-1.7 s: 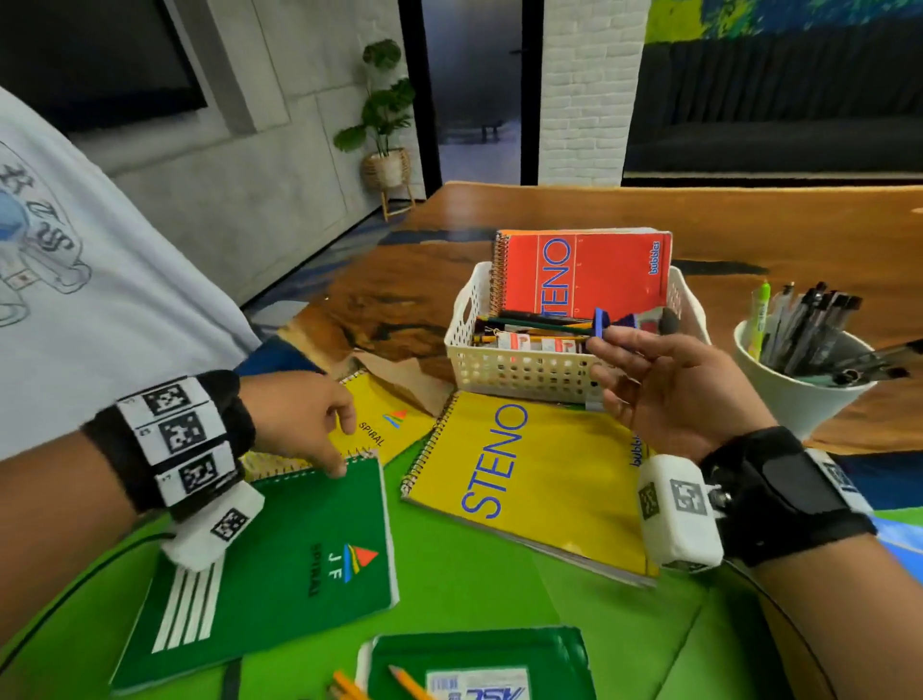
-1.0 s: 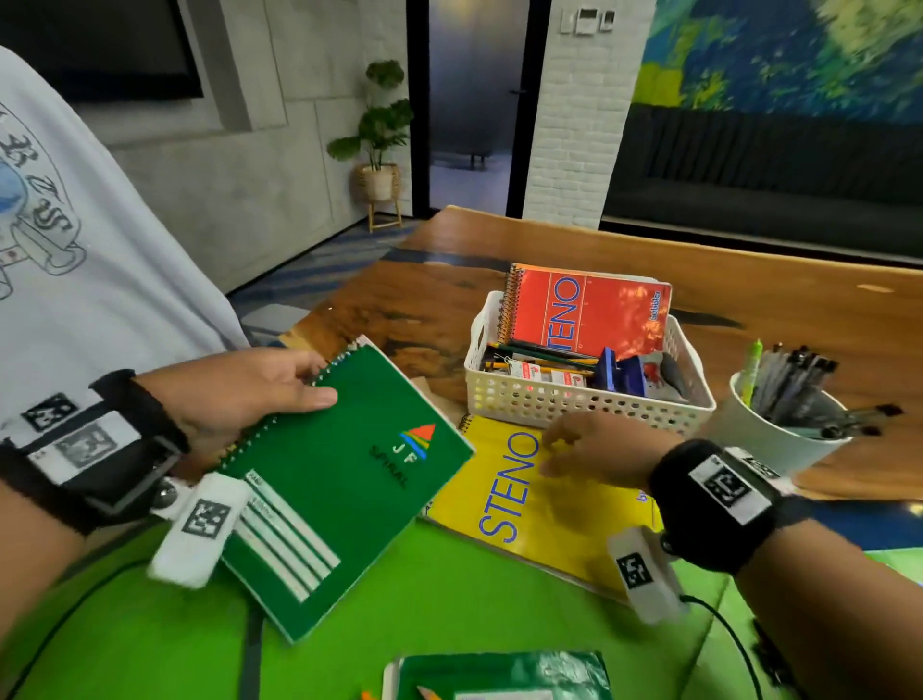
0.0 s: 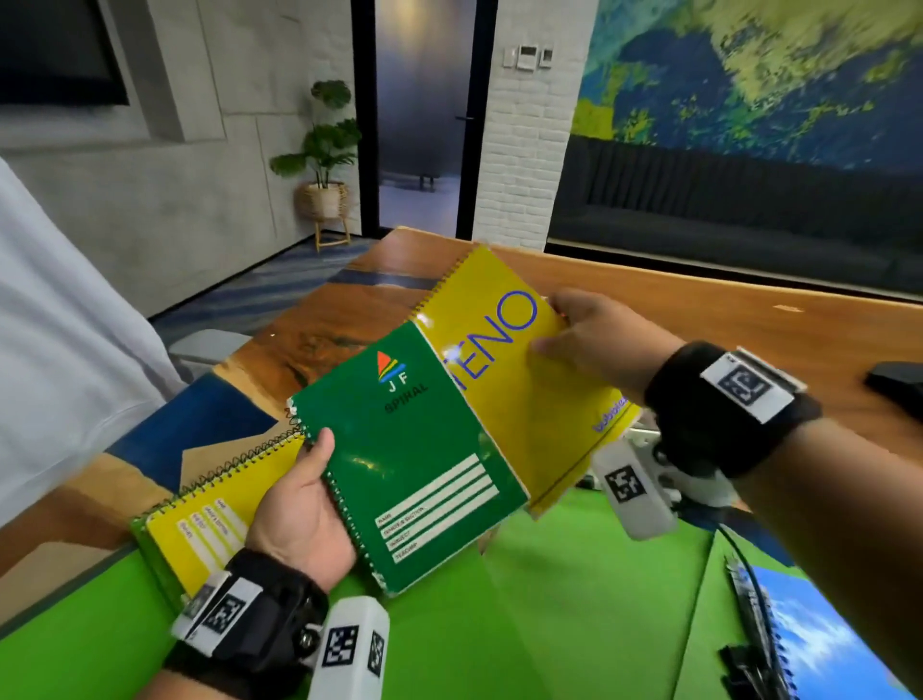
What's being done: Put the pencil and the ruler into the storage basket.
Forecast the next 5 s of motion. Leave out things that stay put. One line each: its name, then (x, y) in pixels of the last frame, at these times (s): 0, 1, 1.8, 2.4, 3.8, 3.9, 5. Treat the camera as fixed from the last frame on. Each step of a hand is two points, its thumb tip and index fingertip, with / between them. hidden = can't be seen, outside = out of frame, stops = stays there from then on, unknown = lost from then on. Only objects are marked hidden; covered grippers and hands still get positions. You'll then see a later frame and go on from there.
green JF spiral notebook: (407, 455) (383, 453) (389, 457) (419, 355) (540, 337) stops
yellow steno pad: (526, 368) (538, 322) (526, 339) hidden (488, 317) stops
white marker: hidden (593, 468) (593, 468) (593, 468) (593, 468) (593, 468) (529, 422)
white marker with black cap: hidden (619, 479) (619, 479) (619, 479) (619, 479) (619, 479) (548, 487)
left hand: (330, 434)/(375, 419) (306, 434)/(354, 419) (313, 434)/(361, 418) (309, 418)/(340, 402) (328, 426)/(354, 422) (337, 428)/(360, 424) (541, 461)/(557, 462)
right hand: (529, 345)/(530, 330) (558, 284)/(532, 261) (542, 329)/(523, 295) (460, 329)/(427, 302) (531, 305)/(531, 287) (536, 336)/(541, 335) (532, 430)/(526, 431)

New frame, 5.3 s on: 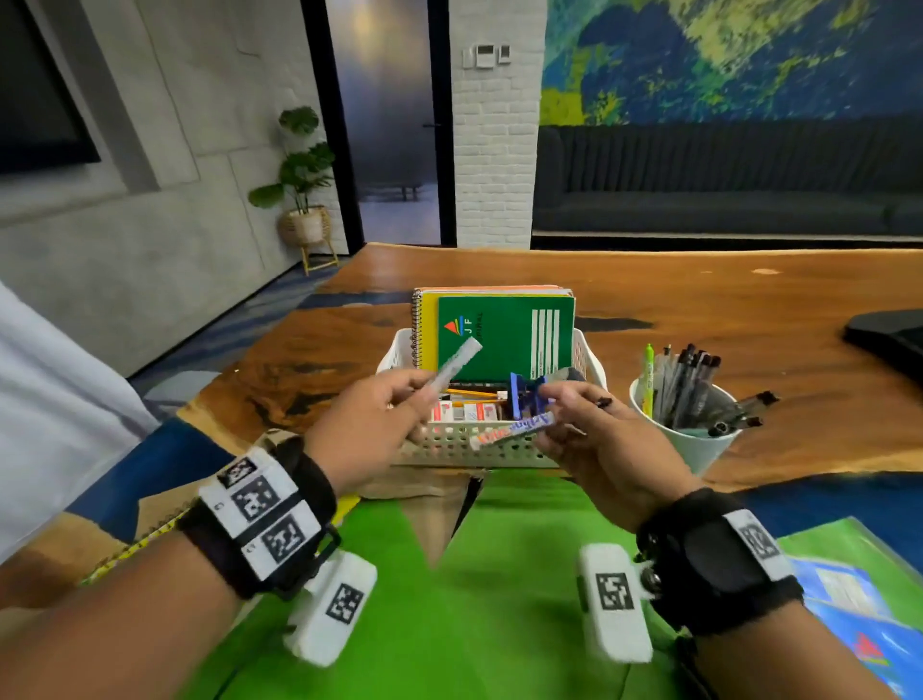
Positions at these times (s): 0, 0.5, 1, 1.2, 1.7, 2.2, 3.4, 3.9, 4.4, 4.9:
yellow spiral notebook: (144, 546) (144, 546) (144, 546) (144, 546) (144, 546) (144, 546) (293, 563) (426, 285) (475, 332) (474, 337)
white marker: (454, 364) (533, 413) (459, 381) (450, 390) (450, 390) (450, 390) (450, 390) hidden hidden hidden
white marker with black cap: (522, 427) (569, 416) (448, 393) stops
left hand: (433, 389)/(448, 387) (541, 428)/(538, 425) (473, 362)/(464, 354) (507, 464)/(483, 466) (466, 485)/(464, 478) (460, 342)/(447, 342) (304, 489)/(310, 471) (360, 326)/(353, 308) (280, 450)/(293, 440) (265, 508)/(256, 474)
right hand: (562, 390)/(540, 389) (568, 395)/(554, 404) (534, 465)/(522, 446) (538, 468)/(525, 444) (541, 462)/(527, 445) (550, 445)/(549, 424) (543, 445)/(546, 421) (515, 295)/(490, 275) (519, 310)/(504, 287) (506, 332)/(497, 285)

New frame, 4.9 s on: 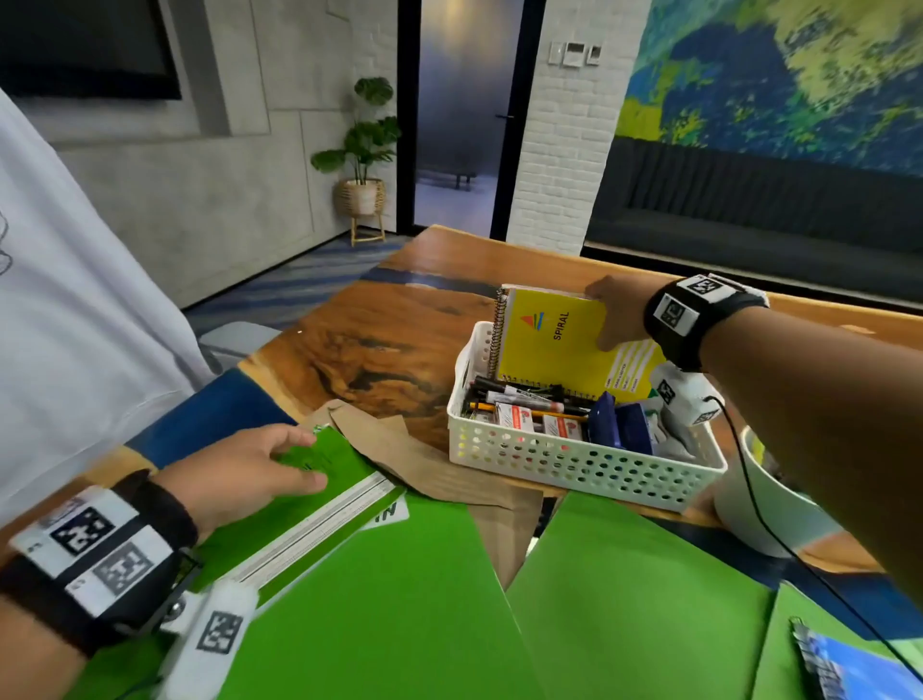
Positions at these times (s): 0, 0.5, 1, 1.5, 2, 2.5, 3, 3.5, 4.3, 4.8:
yellow spiral notebook: (570, 346) (564, 359) (597, 351) stops
light green spiral notebook: (281, 527) (279, 521) (447, 172) (568, 228) (597, 272) (583, 291) hidden hidden hidden hidden
left hand: (333, 488)/(321, 447) (294, 497)/(282, 449) (381, 185)/(391, 151) (514, 238)/(509, 231) (528, 295)/(522, 308) (473, 322)/(469, 324) (388, 462)/(383, 440) outside outside outside
right hand: (597, 346)/(592, 294) (584, 342)/(592, 304) (634, 333)/(611, 310) (637, 332)/(604, 299) (623, 343)/(637, 280) (610, 339)/(600, 277) (617, 332)/(620, 281) outside/(712, 681) outside outside

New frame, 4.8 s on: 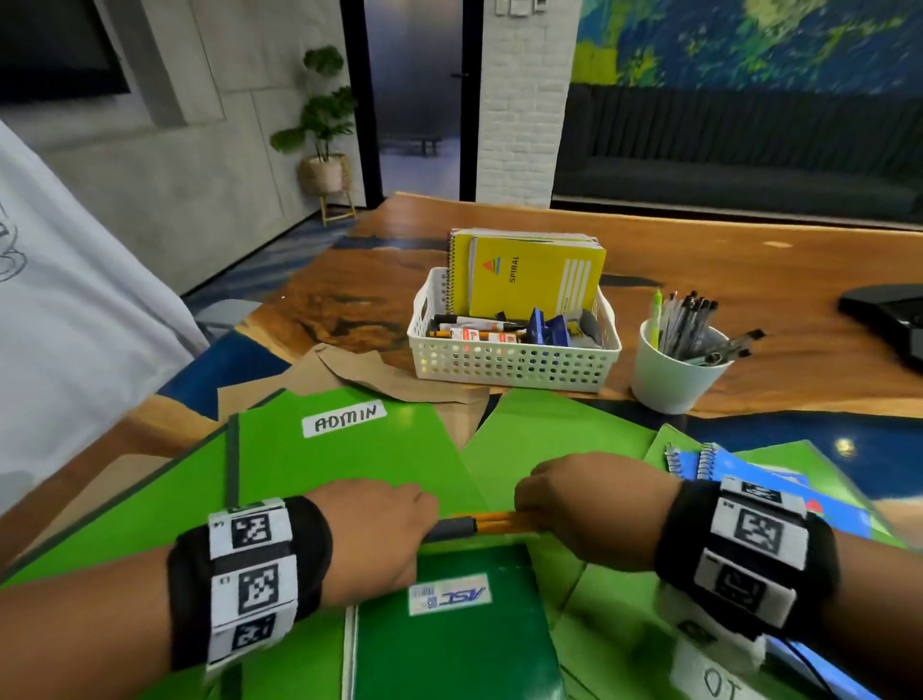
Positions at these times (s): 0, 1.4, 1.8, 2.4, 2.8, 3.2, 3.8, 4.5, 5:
yellow pencil: (495, 517) (455, 232) (486, 318) stops
short yellow pencil: hidden (404, 364) (405, 364) (416, 368) (469, 266) hidden hidden hidden hidden
yellow pencil: (495, 527) (384, 345) (382, 342) (396, 338) (388, 347) (431, 351) (503, 322) stops
dark gray pen: (450, 528) (386, 386) (386, 386) (396, 392) (393, 395) (412, 403) (403, 394) (497, 267) (503, 306)
left hand: (415, 544)/(414, 526) (408, 362)/(418, 350) (406, 361)/(419, 349) (424, 375)/(428, 376) (415, 368)/(428, 359) (435, 385)/(454, 378) (396, 380)/(427, 358) (396, 361)/(422, 356) (407, 368)/(424, 362)
right hand: (547, 519)/(537, 522) (475, 239)/(479, 251) (505, 333)/(516, 329) (414, 344)/(414, 344) (481, 250)/(484, 245) (462, 300)/(424, 286) (494, 279)/(488, 270) (515, 269)/(508, 267) (598, 474)/(593, 443)

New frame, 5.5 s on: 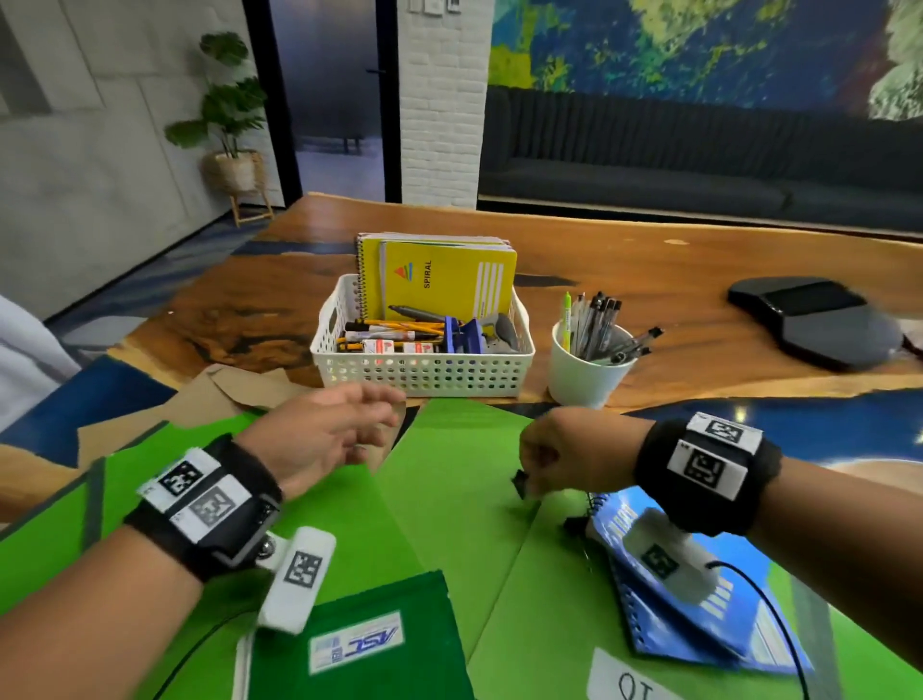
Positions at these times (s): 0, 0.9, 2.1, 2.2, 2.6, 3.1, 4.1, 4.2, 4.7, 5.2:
dark green steno pad: (361, 657) (361, 657) (361, 657) (361, 657) outside outside (424, 248) (417, 214) (447, 285) (455, 284)
black binder clip: (577, 530) (560, 531) (349, 317) hidden hidden hidden hidden hidden hidden hidden
left hand: (387, 407)/(401, 400) (344, 310)/(340, 312) (368, 337)/(359, 311) (392, 375)/(391, 351) (377, 685)/(404, 545) (371, 629)/(399, 591) (375, 225)/(394, 213) (376, 191)/(382, 183) (419, 256)/(431, 247) (438, 265)/(438, 232)
right hand: (526, 490)/(532, 477) (579, 513)/(560, 511) (535, 438)/(527, 411) (540, 471)/(528, 443) (499, 516)/(487, 486) (489, 531)/(473, 510) (505, 334)/(507, 321) (492, 361)/(492, 345) (492, 370)/(490, 354) (492, 371)/(488, 353)

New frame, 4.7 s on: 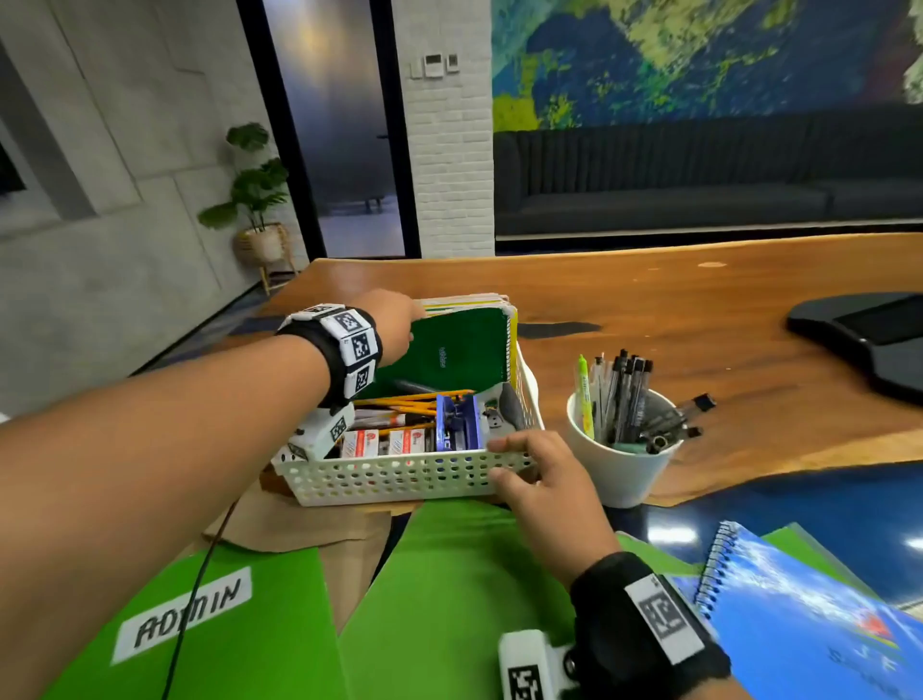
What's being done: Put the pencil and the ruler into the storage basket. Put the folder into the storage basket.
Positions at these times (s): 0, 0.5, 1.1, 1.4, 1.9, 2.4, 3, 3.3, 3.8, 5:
dark green steno pad: (440, 354) (447, 355) (410, 361) (410, 361) (410, 361) (410, 361) (410, 361) hidden hidden hidden
blue JF spiral notebook: hidden hidden outside outside outside (387, 534) (393, 280) (433, 346) (439, 354) (428, 354)
blue spiral notebook with long stripe: outside outside outside outside outside (480, 660) (480, 660) (480, 660) (480, 660) (441, 632)
left hand: (402, 326)/(417, 314) (422, 336)/(421, 297) (425, 675)/(447, 652) (466, 698)/(472, 666) (387, 679)/(412, 620) (296, 489)/(218, 310) (323, 255)/(322, 251) (387, 320)/(382, 315) (384, 344)/(391, 334) (397, 537)/(418, 522)
right hand: (491, 469)/(486, 450) (489, 473)/(483, 449) (756, 655)/(751, 551) outside/(704, 586) (496, 683)/(532, 527) (481, 477)/(443, 455) (509, 483)/(501, 471) (526, 477)/(513, 457) (531, 474)/(517, 447) (525, 481)/(505, 468)

